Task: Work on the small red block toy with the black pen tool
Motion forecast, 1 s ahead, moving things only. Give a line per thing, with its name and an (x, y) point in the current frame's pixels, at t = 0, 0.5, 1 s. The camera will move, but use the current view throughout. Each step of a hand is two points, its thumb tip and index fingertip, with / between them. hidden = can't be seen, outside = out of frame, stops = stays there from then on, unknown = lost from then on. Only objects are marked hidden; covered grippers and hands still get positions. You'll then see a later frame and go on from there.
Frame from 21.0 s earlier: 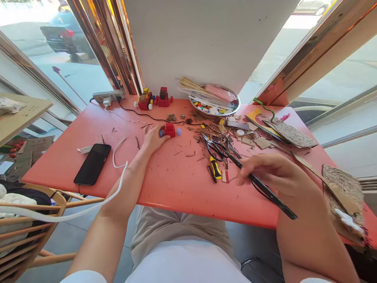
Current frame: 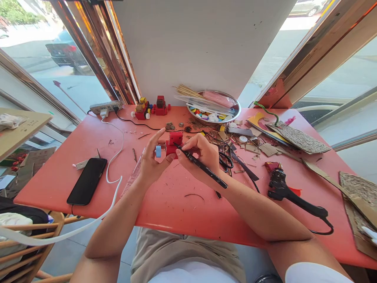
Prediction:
black pen: (201, 166) (203, 166) (212, 165)
right hand: (176, 148)/(184, 154) (176, 150)/(186, 154) (180, 146)/(190, 149)

